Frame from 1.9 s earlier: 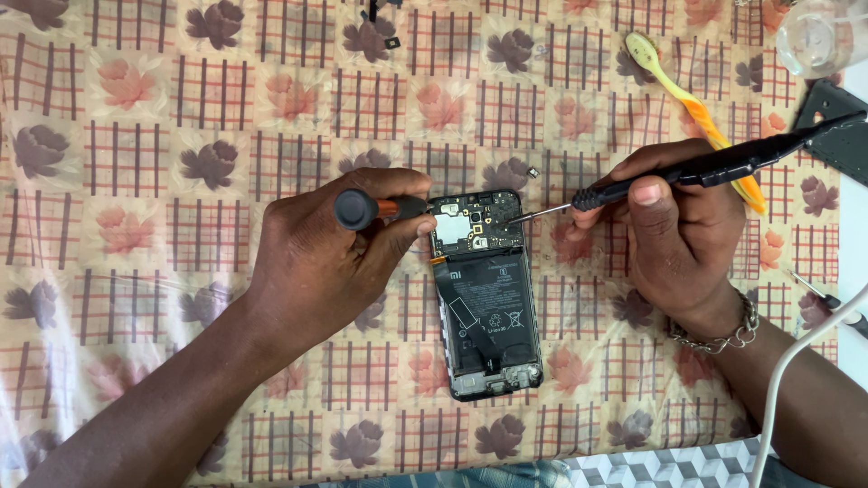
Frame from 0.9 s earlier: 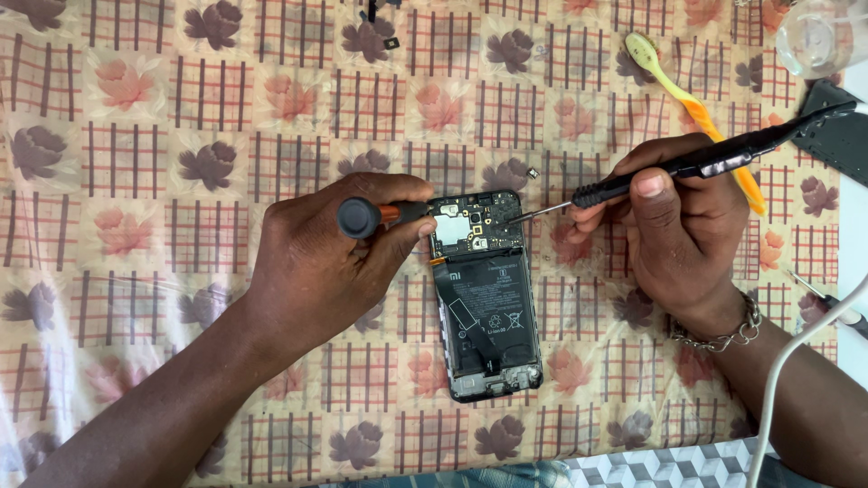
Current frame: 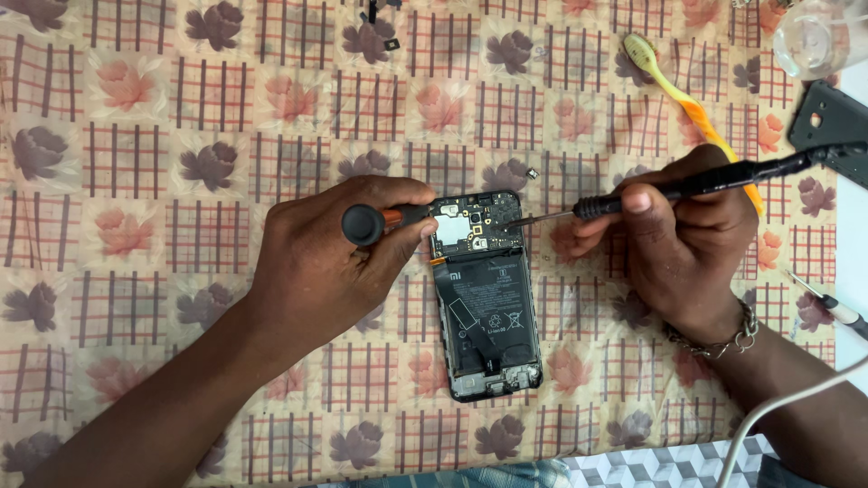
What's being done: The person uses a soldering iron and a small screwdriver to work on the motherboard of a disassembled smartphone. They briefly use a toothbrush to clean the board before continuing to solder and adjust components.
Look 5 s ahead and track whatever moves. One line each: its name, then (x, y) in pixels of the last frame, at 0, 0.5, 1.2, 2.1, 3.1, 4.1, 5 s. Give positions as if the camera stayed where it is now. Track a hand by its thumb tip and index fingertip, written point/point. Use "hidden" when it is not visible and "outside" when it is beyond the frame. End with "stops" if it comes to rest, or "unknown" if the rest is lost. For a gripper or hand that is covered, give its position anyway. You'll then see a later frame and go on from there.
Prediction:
black corded soldering iron: (671, 191) (684, 207) (686, 175) (685, 170) (688, 182) (674, 181) (690, 168)
orange and black screwdriver: (393, 217) (394, 219) (385, 213) (386, 232) (391, 228) (400, 228) (406, 237)
left hand: (431, 226)/(427, 198) (431, 226)/(424, 198) (432, 231)/(421, 194) (442, 251)/(429, 210) (441, 252)/(417, 238) (437, 252)/(419, 249) (446, 265)/(439, 232)
right hand: (644, 194)/(631, 200) (628, 199)/(635, 218) (685, 165)/(663, 196) (666, 167)/(639, 193) (674, 172)/(643, 189) (651, 171)/(621, 192) (676, 153)/(645, 176)

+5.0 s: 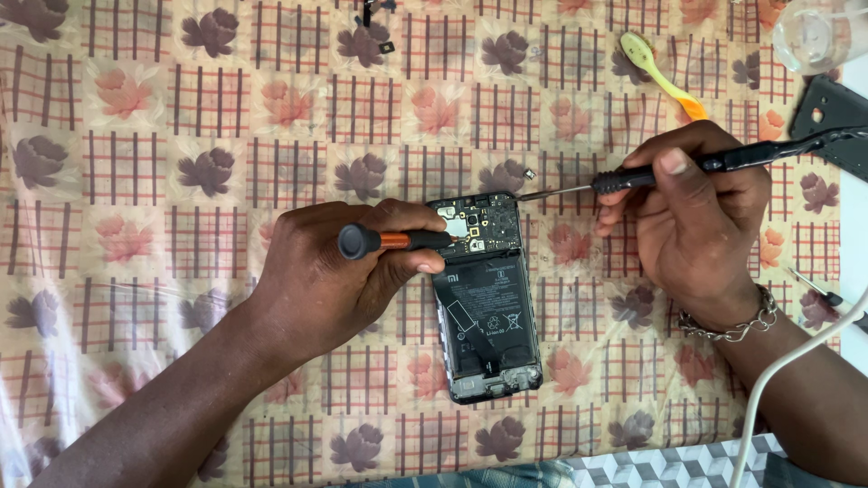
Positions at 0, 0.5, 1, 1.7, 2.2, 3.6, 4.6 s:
right hand: (674, 152)/(643, 175) (670, 154)/(642, 185) (666, 157)/(641, 187) (669, 152)/(643, 183) (666, 154)/(639, 184) (661, 159)/(634, 187) (657, 158)/(631, 186)

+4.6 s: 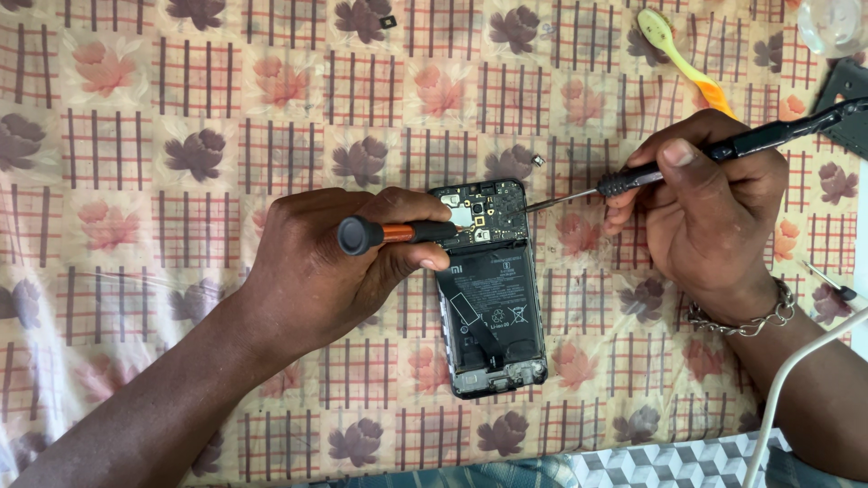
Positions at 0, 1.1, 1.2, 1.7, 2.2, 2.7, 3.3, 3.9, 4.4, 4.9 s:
orange and black screwdriver: (406, 233) (405, 231) (405, 231) (405, 232) (405, 233) (406, 232) (406, 234) (408, 236) (407, 232) (361, 180)
left hand: (445, 263)/(439, 219) (446, 265)/(438, 222) (444, 265)/(438, 222) (445, 264)/(440, 221) (444, 263)/(438, 220) (444, 264)/(438, 221) (448, 265)/(439, 220) (447, 268)/(439, 220) (452, 262)/(437, 224) (412, 204)/(404, 178)

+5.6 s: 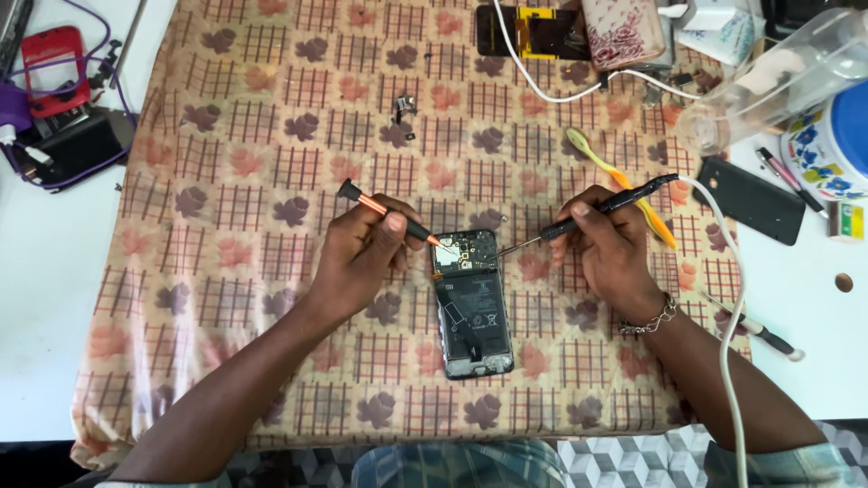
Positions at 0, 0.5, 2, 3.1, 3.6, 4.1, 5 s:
black corded soldering iron: (590, 211) (592, 205) (583, 218) (581, 215) (613, 200) (588, 214) (585, 216)
orange and black screwdriver: (388, 214) (405, 225) (425, 246) (428, 252) stops
left hand: (402, 214)/(416, 222) (425, 233)/(425, 237) (449, 253)/(439, 252) (454, 262)/(439, 266) (456, 263)/(438, 270) (455, 263)/(443, 260) (454, 264)/(445, 255)
right hand: (584, 204)/(572, 219) (584, 200)/(574, 219) (573, 207)/(560, 224) (570, 209)/(558, 226) (611, 187)/(592, 206) (582, 201)/(573, 218) (575, 204)/(565, 221)

